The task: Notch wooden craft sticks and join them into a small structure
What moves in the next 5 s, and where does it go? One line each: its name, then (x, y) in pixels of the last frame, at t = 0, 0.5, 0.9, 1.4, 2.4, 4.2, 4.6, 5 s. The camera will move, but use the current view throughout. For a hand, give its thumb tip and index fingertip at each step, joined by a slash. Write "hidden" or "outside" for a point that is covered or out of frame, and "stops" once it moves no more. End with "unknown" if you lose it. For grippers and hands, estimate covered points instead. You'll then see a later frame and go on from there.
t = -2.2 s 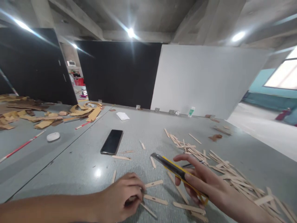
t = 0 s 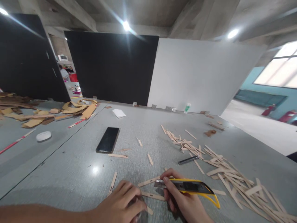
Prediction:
yellow and black utility knife: (188, 188) (187, 187) (191, 188) (194, 190) hidden (184, 210) (184, 211) (184, 214)
notched wooden craft stick: (144, 207) (143, 205) (145, 207) (148, 201) stops
notched wooden craft stick: (153, 196) (150, 207) (150, 205) (150, 198) (145, 188) stops
left hand: (136, 209)/(145, 207) (131, 194)/(136, 202) (136, 222)/(147, 209) outside/(154, 212) outside/(159, 211) outside/(158, 216) outside/(159, 211) outside/(157, 212)
right hand: (162, 174)/(161, 184) (162, 174)/(161, 183) (165, 173)/(159, 177) (161, 176)/(160, 187) unknown

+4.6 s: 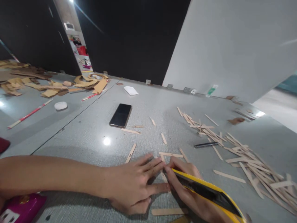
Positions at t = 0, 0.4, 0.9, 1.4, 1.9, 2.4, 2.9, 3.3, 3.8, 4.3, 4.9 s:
yellow and black utility knife: (207, 193) (206, 195) (207, 197) (215, 200) (209, 195) (204, 195) (199, 195) (195, 196) (203, 196) (204, 195) (196, 194)
left hand: (152, 202)/(174, 186) (149, 205)/(172, 186) (148, 205)/(171, 187) (148, 208)/(172, 186) (149, 206)/(172, 187) (152, 206)/(172, 186) (154, 202)/(176, 188) (154, 206)/(174, 186) stops
right hand: (166, 167)/(170, 178) (165, 168)/(171, 180) (167, 169)/(173, 181) (171, 168)/(174, 184) (168, 165)/(172, 181) unknown

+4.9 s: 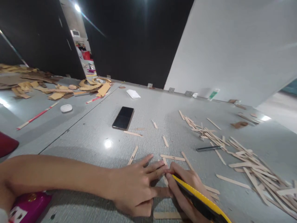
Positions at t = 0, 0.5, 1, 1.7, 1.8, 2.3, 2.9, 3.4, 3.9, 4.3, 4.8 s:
yellow and black utility knife: (198, 198) (205, 198) (212, 198) (206, 196) (202, 197) (197, 195) (191, 191) (188, 188) (186, 192) (188, 196) (194, 194)
notched wooden craft stick: (165, 180) (166, 180) (166, 180) (166, 181) (166, 180) (164, 177) (162, 174) stops
left hand: (154, 209)/(174, 192) (153, 209)/(175, 192) (155, 206)/(176, 191) (154, 206)/(176, 193) (154, 207)/(174, 194) (154, 206)/(175, 186) (155, 205)/(173, 182) (153, 201)/(173, 181) (155, 204)/(171, 182) (155, 203)/(171, 182) (152, 205)/(171, 182)
right hand: (167, 172)/(169, 183) (172, 173)/(172, 184) (175, 169)/(179, 187) (170, 170)/(171, 183) (169, 171)/(168, 179) (174, 174)/(172, 179) (173, 178)/(167, 175) (175, 178)/(170, 175) (172, 181)/(166, 178) (173, 181)/(170, 185) (176, 176)/(174, 185)

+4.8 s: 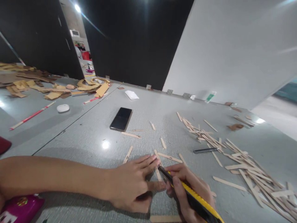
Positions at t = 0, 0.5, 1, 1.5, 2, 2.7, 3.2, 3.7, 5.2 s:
yellow and black utility knife: (191, 196) (189, 196) (192, 194) (186, 199) (185, 202) (187, 198) (184, 201) (190, 198) (186, 196)
right hand: (173, 177)/(171, 187) (171, 176)/(169, 184) (169, 171)/(167, 179) (166, 177)/(167, 186) (168, 182)/(167, 190) (169, 177)/(168, 185) (169, 179)/(166, 186) (174, 180)/(171, 187) (168, 176)/(165, 182)

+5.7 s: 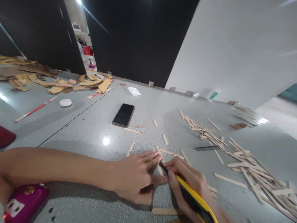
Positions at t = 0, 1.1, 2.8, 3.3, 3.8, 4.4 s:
yellow and black utility knife: (189, 194) (203, 187) hidden hidden hidden (210, 187)
notched wooden craft stick: (160, 170) (162, 170) (169, 192) (169, 194) (165, 183) (159, 177)
left hand: (153, 197)/(169, 179) (151, 183)/(169, 172) (168, 196)/(173, 194) (164, 183)/(159, 189) (158, 175)/(157, 173) (163, 213)/(168, 183)
right hand: (169, 171)/(169, 178) (180, 166)/(174, 171) unknown

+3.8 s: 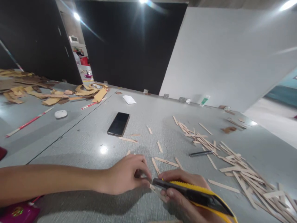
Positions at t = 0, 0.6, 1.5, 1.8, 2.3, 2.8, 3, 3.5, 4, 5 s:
yellow and black utility knife: hidden (199, 194) (194, 196) (196, 199) (189, 198) (187, 197) (187, 198) (185, 198) (184, 200) (193, 206)
notched wooden craft stick: (158, 193) (152, 186) (152, 179) (155, 181) stops
left hand: (151, 185)/(151, 182) outside/(162, 193) (154, 207)/(156, 189) (152, 211)/(164, 189) (151, 212)/(167, 189) (150, 206)/(164, 189) (149, 207)/(164, 189) (149, 208)/(164, 189) (147, 207)/(163, 188) (148, 206)/(161, 189)

